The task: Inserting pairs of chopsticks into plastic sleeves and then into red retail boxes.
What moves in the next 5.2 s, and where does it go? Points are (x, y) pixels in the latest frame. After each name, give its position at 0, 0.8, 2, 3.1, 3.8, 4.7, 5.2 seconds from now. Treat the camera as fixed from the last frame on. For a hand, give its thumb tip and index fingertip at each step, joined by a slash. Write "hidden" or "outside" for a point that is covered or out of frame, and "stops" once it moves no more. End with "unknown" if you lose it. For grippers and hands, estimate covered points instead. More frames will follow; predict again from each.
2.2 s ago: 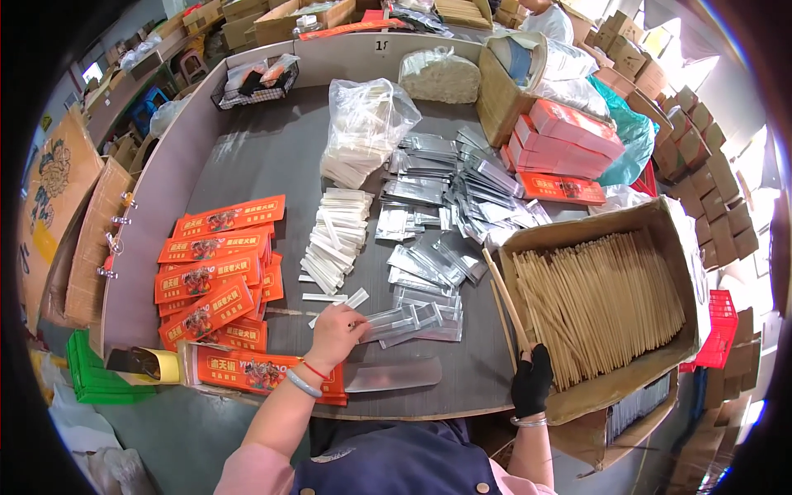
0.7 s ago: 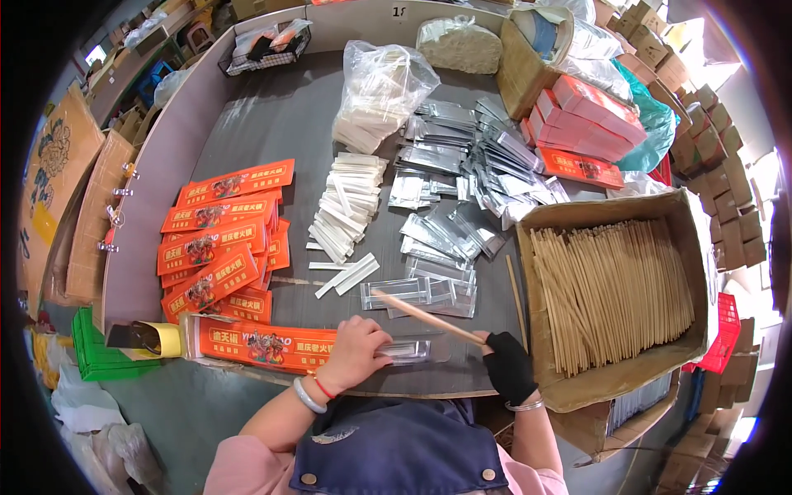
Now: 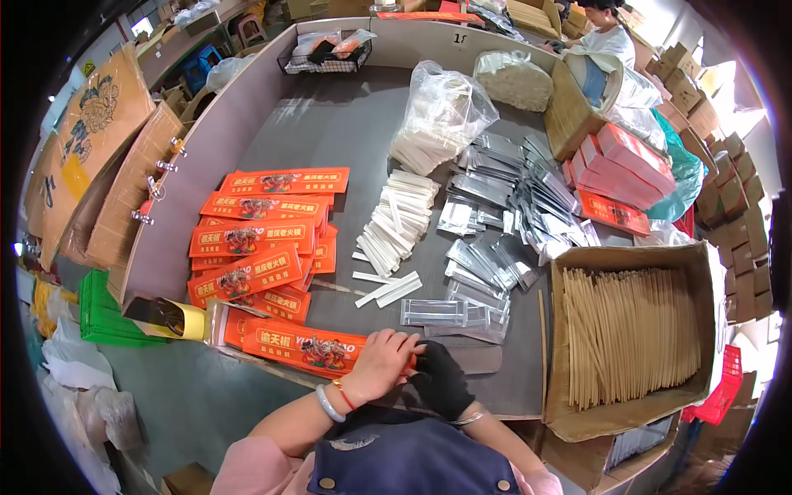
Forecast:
metal guide scoop: (468, 358) (427, 364) (429, 367) (429, 367) (436, 363) stops
red chopstick sleeve: (322, 349) (262, 242) (262, 242) (262, 242) hidden hidden hidden
red chopstick sleeve: hidden (298, 347) (299, 347) (322, 350) (249, 275) stops
white wrapped toothpick: hidden hidden hidden (394, 289) (394, 289) (400, 286) (444, 321)
left hand: (405, 376)/(418, 345) (384, 363)/(350, 317) (419, 313)/(417, 304) (405, 378)/(423, 342) (386, 368)/(355, 321) (388, 296)/(386, 291) (437, 324)/(434, 315)
right hand: (421, 373)/(428, 354) (442, 389)/(457, 354) (569, 365)/(573, 364) (414, 379)/(426, 354) (452, 387)/(470, 354) (551, 363)/(567, 354) (571, 370)/(576, 367)

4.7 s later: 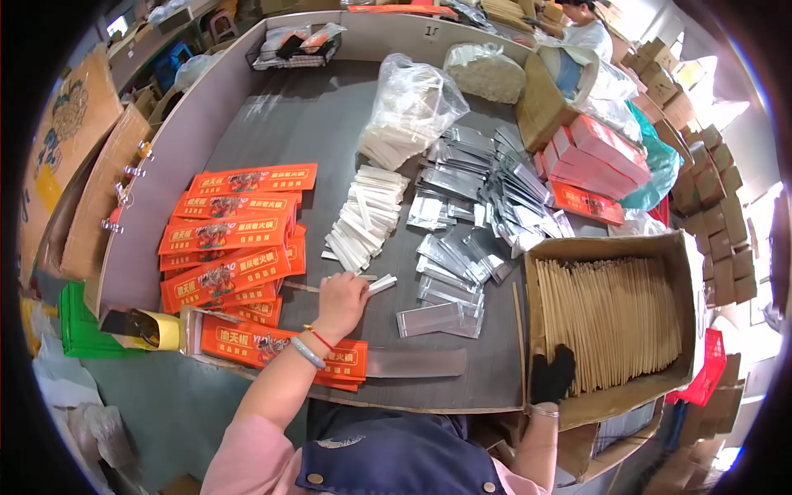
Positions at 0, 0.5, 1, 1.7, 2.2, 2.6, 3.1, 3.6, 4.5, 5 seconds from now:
metal guide scoop: (416, 363) (416, 363) (416, 363) (412, 361) (416, 359) (377, 365) (409, 363) stops
red chopstick sleeve: (280, 349) (280, 349) (284, 349) (291, 353) (217, 266) stops
pair of wooden chopsticks: hidden (552, 316) (424, 365) hidden hidden hidden hidden hidden hidden hidden
silver wipe packet: (429, 319) (432, 317) (408, 360) hidden hidden hidden hidden hidden hidden hidden
white wrapped toothpick: (377, 283) (424, 318) hidden hidden hidden hidden hidden hidden hidden hidden
white wrapped toothpick: hidden (370, 291) (370, 291) (370, 291) (370, 291) (370, 291) (363, 286) (351, 296) hidden hidden
small stack of silver packets: hidden hidden (450, 258) (450, 258) (450, 258) (450, 258) (436, 267) (441, 268) (428, 285) (428, 285)
left hand: (366, 294)/(364, 289) (417, 321)/(413, 312) (370, 381)/(372, 341) (372, 371)/(384, 355) (366, 365)/(335, 322) (363, 363)/(338, 318) (355, 295)/(350, 292) (339, 298)/(337, 299) (421, 294)/(419, 286) (429, 267)/(428, 260)
right hand: (533, 357)/(550, 347) (554, 362)/(559, 359) (476, 376)/(471, 364) (424, 377)/(439, 344) (439, 382)/(455, 350) (380, 379)/(392, 341) (423, 315)/(448, 276) (447, 274)/(458, 245) (535, 354)/(546, 354) (530, 352)/(543, 351)

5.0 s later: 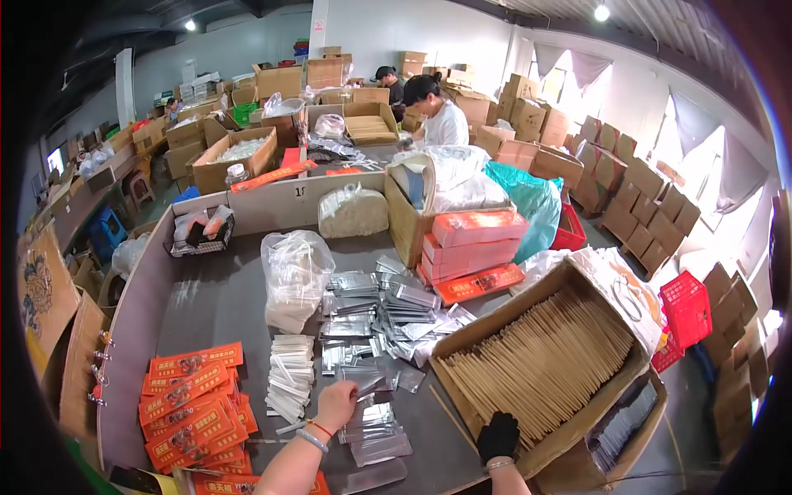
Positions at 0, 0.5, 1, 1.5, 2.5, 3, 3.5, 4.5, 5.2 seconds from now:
metal guide scoop: (374, 476) (374, 476) (374, 476) (362, 479) (317, 479) (353, 461) (353, 461) (353, 461) (362, 467)
red chopstick sleeve: (247, 486) (255, 493) (267, 491) (274, 490) (190, 407) (190, 407) (190, 407) (190, 407) hidden
red chopstick sleeve: hidden hidden hidden hidden (256, 489) (260, 489) (260, 489) (284, 490) (185, 401)
pair of wooden chopsticks: (468, 390) (439, 398) (372, 475) hidden hidden hidden hidden hidden hidden
silver wipe packet: (366, 382) (372, 476) (367, 475) hidden hidden hidden hidden hidden hidden
white wrapped toothpick: (297, 443) (297, 443) (297, 443) (297, 443) (297, 443) (362, 448) (381, 441) hidden hidden
left hand: (358, 399)/(354, 393) (361, 487)/(359, 472) outside/(341, 470) (354, 492)/(360, 474) (321, 471)/(298, 452) (363, 452)/(357, 450) (375, 451)/(372, 445) (358, 489)/(353, 460) (336, 489)/(297, 459)
right hand: (484, 427)/(495, 420) (477, 424)/(477, 415) (396, 474)/(390, 466) (372, 486)/(371, 459) (361, 494)/(356, 464) (498, 427)/(505, 424) (498, 430)/(503, 429) (372, 481)/(372, 468) (396, 482)/(397, 454)

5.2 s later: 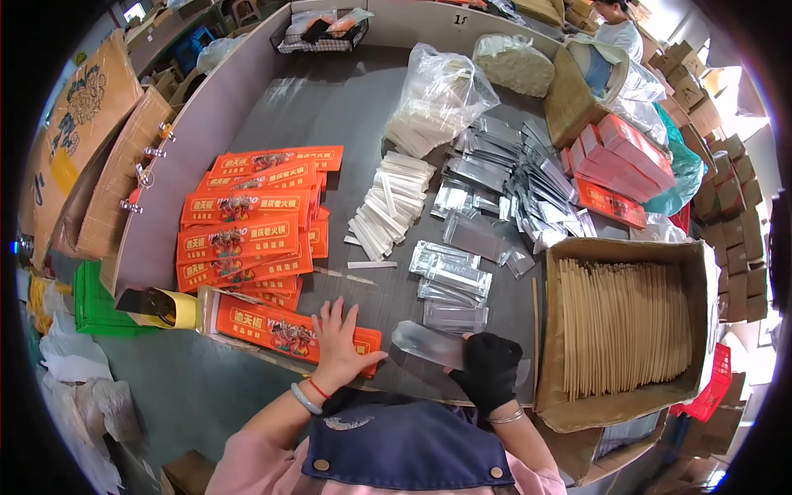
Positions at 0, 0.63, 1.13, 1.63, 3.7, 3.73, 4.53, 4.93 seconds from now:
metal guide scoop: (434, 345) (424, 353) (424, 353) (424, 353) (395, 351) (419, 351) stops
red chopstick sleeve: (295, 334) (249, 218) stops
silver wipe packet: hidden hidden (454, 264) (435, 337) hidden hidden hidden hidden
left hand: (381, 353)/(354, 305) (365, 276)/(360, 263) (441, 282)/(445, 265) (416, 343)/(414, 329) (378, 321)/(367, 281) (376, 306)/(369, 268) (375, 293)/(372, 287) (408, 284)/(409, 276)
right hand: (448, 371)/(468, 341) (503, 342)/(520, 327) (560, 359)/(570, 360) (560, 361)/(568, 358) (407, 360)/(422, 330) (418, 355)/(433, 327) (561, 360)/(569, 359) (560, 361)/(570, 359)

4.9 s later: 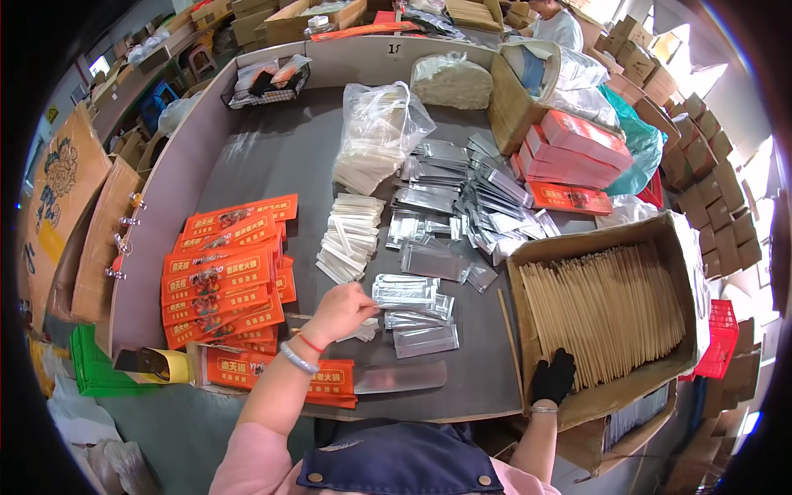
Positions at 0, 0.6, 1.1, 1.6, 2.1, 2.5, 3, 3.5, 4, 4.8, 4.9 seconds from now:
metal guide scoop: (401, 377) (401, 377) (401, 377) (401, 377) (415, 362) (400, 385) (404, 376) (404, 376) (404, 376) (404, 376) (408, 371)
red chopstick sleeve: (278, 374) (278, 374) (277, 376) (298, 376) (216, 260) stops
red chopstick sleeve: hidden hidden hidden hidden (275, 375) (279, 376) (273, 376) (273, 376) (273, 376) (290, 376) (291, 374)
pair of wooden chopsticks: hidden (530, 312) (418, 381) hidden hidden hidden hidden hidden hidden hidden hidden
silver wipe packet: (403, 297) (406, 295) (393, 375) hidden hidden hidden hidden hidden hidden hidden hidden
silver wipe packet: hidden hidden hidden hidden hidden hidden hidden (421, 297) (398, 368) hidden hidden
left hand: (374, 316)/(374, 308) (390, 315)/(388, 302) (357, 397)/(353, 362) (381, 390)/(389, 357) (330, 356)/(312, 319) (362, 385)/(327, 343) (355, 338)/(348, 335) (408, 308)/(411, 290) (386, 378)/(380, 362) (379, 389)/(385, 355) (380, 384)/(391, 363)
right hand: (545, 361)/(554, 358) (541, 364)/(550, 355) (469, 382)/(464, 369) (387, 394)/(395, 368) (433, 386)/(447, 357) (417, 403)/(427, 371) (514, 354)/(530, 343) (539, 363)/(550, 360) (537, 355)/(544, 349) (391, 384)/(391, 365) (397, 386)/(403, 358)

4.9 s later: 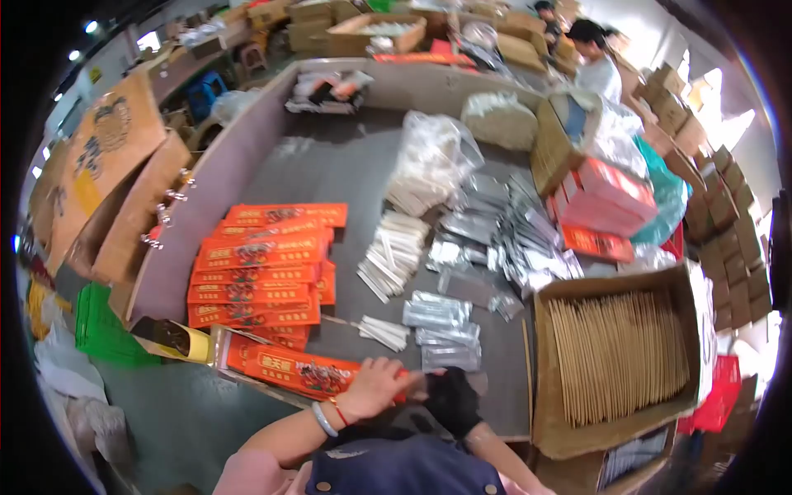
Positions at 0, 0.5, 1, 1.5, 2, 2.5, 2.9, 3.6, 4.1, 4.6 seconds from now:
metal guide scoop: (427, 387) (456, 374) (453, 377) (451, 382) (433, 389) (391, 392) (425, 391) stops
pile of red chopstick sleeves: (262, 271) (259, 265) (281, 235) (332, 137) stops
red chopstick sleeve: (316, 372) (255, 251) (280, 224) hidden hidden hidden hidden hidden hidden hidden
red chopstick sleeve: hidden (309, 376) (309, 376) (309, 376) (299, 374) (299, 371) (293, 372) (293, 372) (298, 371) (320, 376)
pair of wooden chopsticks: hidden hidden hidden hidden hidden hidden hidden (556, 353) (443, 375) (425, 389)
silver wipe packet: hidden hidden hidden hidden hidden hidden hidden (431, 317) (413, 389) hidden
left hand: (398, 396)/(413, 377) (284, 327)/(281, 278) (303, 301)/(282, 245) (373, 320)/(378, 298) (380, 391)/(357, 351) (381, 392)/(355, 349) (373, 334)/(371, 331) (414, 326)/(419, 307) (397, 399)/(401, 374) (398, 405)/(404, 370)
right hand: (416, 399)/(426, 374) (457, 400)/(476, 384) (458, 397)/(481, 371) (457, 402)/(479, 380) (444, 410)/(461, 384) (391, 410)/(398, 378) (540, 384)/(556, 377) (571, 384)/(570, 385) (490, 398)/(490, 384) (446, 395)/(452, 385)

